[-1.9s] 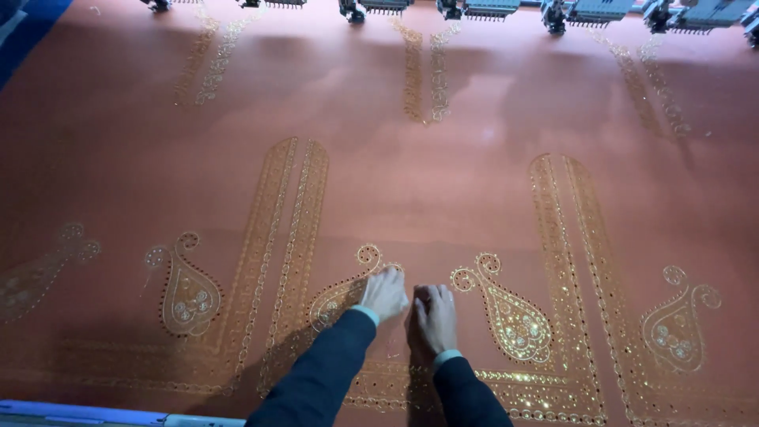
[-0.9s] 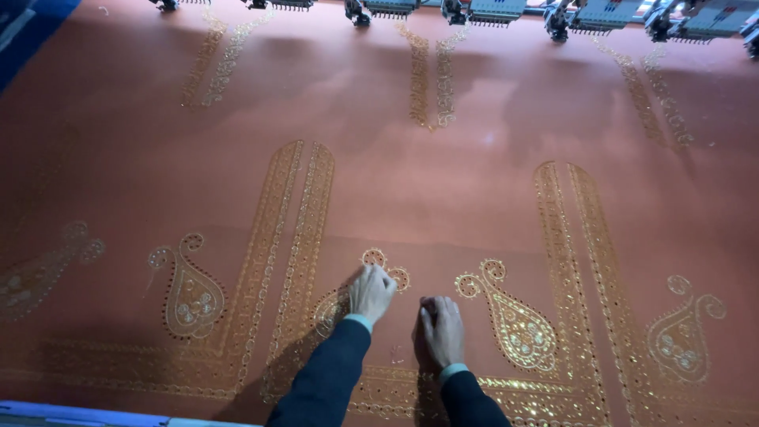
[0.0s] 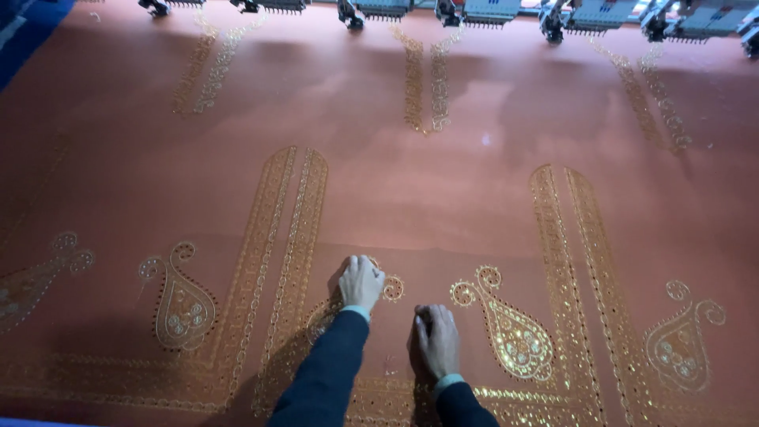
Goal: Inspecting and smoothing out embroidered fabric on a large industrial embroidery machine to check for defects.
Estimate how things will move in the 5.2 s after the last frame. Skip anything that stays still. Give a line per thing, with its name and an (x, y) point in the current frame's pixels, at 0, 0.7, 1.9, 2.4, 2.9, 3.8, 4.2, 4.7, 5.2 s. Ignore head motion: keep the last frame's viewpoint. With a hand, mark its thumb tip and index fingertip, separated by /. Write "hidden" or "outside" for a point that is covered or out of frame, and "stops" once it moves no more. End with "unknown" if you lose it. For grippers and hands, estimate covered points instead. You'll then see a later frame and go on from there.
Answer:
left hand: (377, 273)/(370, 269) (356, 259)/(358, 272) unknown

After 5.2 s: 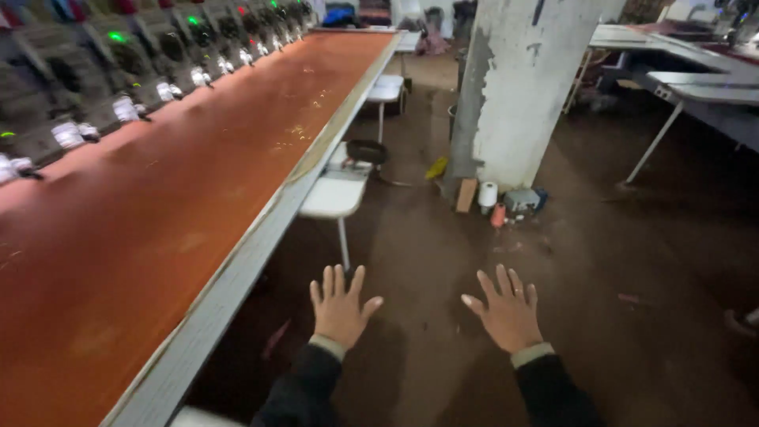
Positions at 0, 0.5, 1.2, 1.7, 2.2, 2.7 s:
left hand: (378, 307)/(360, 276) (395, 260)/(378, 236) (363, 207)/(344, 193) (347, 172)/(334, 158) (350, 158)/(337, 149) (343, 150)/(324, 146)
right hand: (468, 304)/(480, 280) (468, 257)/(476, 235) (431, 183)/(435, 165) (412, 150)/(417, 133) (409, 128)/(410, 112) (373, 113)/(371, 103)

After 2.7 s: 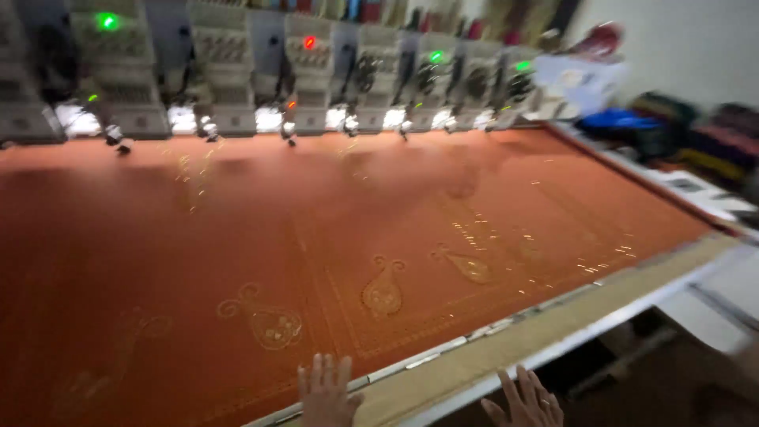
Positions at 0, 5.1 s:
left hand: (369, 399)/(349, 361) (304, 271)/(270, 266)
right hand: (484, 399)/(502, 372) (310, 266)/(307, 245)

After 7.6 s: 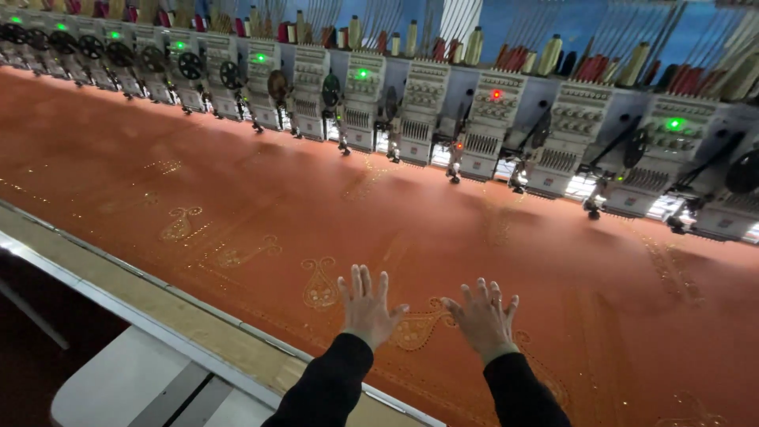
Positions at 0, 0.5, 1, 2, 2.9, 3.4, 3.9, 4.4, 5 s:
left hand: (407, 303)/(382, 271) (410, 327)/(379, 284) (394, 356)/(375, 314) (344, 350)/(335, 306) (369, 330)/(368, 295) (422, 312)/(419, 281) (442, 272)/(444, 249) (478, 235)/(484, 229) (478, 227)/(482, 224)
right hand: (444, 300)/(462, 288) (449, 327)/(465, 308) (449, 355)/(466, 347) (440, 351)/(456, 329) unknown

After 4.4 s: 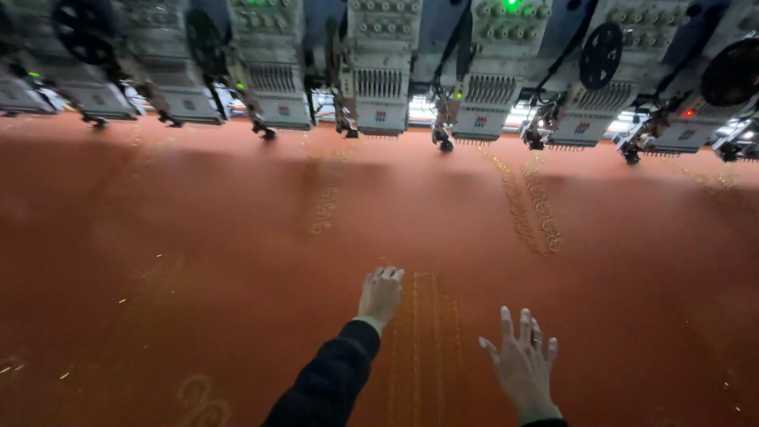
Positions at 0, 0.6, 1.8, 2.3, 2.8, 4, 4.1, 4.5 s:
left hand: (394, 285)/(401, 272) (393, 241)/(398, 234) (421, 228)/(424, 227) (424, 217)/(426, 225) (420, 236)/(430, 233) (326, 376)/(332, 374) (321, 403)/(328, 398) outside
right hand: (482, 339)/(507, 310) (435, 268)/(437, 256) (447, 231)/(447, 229) (437, 235)/(431, 240) (446, 237)/(443, 239) (422, 353)/(427, 337) (410, 381)/(414, 367) outside

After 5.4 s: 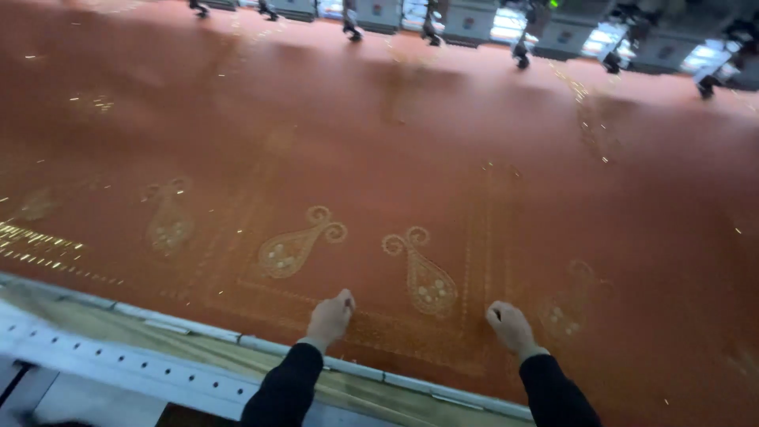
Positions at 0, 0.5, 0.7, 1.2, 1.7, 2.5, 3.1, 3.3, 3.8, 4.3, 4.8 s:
left hand: (350, 307)/(349, 308) (375, 304)/(382, 293) (401, 290)/(409, 277) (404, 266)/(407, 254) (417, 255)/(403, 220) (428, 208)/(414, 176) (370, 104)/(363, 87) (364, 86)/(363, 80) (355, 76)/(358, 75) (359, 87)/(360, 86) (363, 87)/(359, 80)
right hand: (491, 309)/(496, 317) (400, 311)/(403, 273) (416, 285)/(417, 272) (457, 244)/(458, 240) (449, 183)/(452, 169) (444, 119)/(442, 123) (417, 128)/(416, 128) (411, 123)/(411, 125) stops

